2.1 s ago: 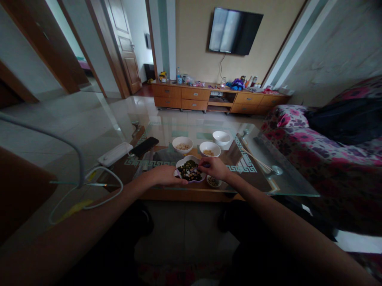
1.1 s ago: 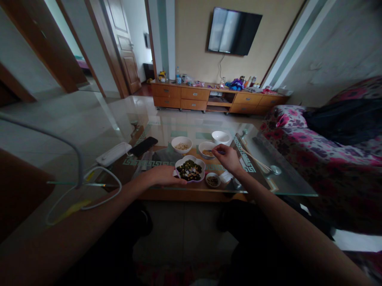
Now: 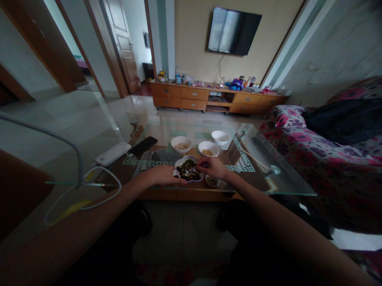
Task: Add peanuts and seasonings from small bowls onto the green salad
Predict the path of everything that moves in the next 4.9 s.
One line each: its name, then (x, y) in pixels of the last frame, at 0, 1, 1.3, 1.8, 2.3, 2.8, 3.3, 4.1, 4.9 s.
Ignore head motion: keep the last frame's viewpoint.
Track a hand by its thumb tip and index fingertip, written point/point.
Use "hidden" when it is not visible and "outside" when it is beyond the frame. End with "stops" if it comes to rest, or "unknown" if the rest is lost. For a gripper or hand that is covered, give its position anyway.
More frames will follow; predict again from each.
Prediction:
small metal spoon: (196, 167) (198, 160) (210, 152) (200, 157) (199, 160) (197, 164) (196, 165) (195, 167) (195, 168)
right hand: (197, 168)/(197, 169) (199, 160)/(199, 162) (210, 152)/(211, 153) (202, 156)/(203, 157) (199, 162)/(200, 163) (198, 165)/(197, 166) stops

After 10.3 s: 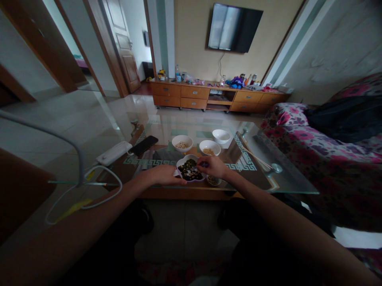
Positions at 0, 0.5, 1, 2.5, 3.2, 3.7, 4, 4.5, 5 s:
small metal spoon: (196, 166) (197, 165) (196, 166) (198, 164) (188, 139) (194, 139) (214, 138) (216, 146) (208, 156)
right hand: (198, 168)/(197, 168) (198, 168)/(197, 168) (199, 167)/(198, 168) (200, 165)/(200, 166) (189, 139)/(189, 141) (196, 138)/(196, 141) (216, 138)/(215, 140) (218, 145)/(218, 147) (208, 157)/(208, 158)

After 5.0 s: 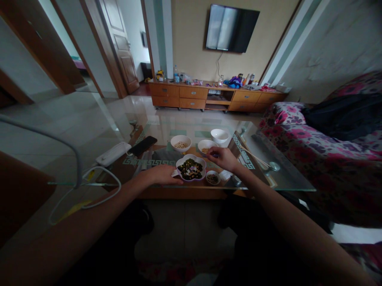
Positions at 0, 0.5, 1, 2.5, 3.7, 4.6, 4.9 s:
small metal spoon: (207, 156) (201, 165) stops
right hand: (207, 156)/(207, 157) (203, 167)/(202, 168) (205, 168)/(203, 169) (201, 168)/(202, 169) stops

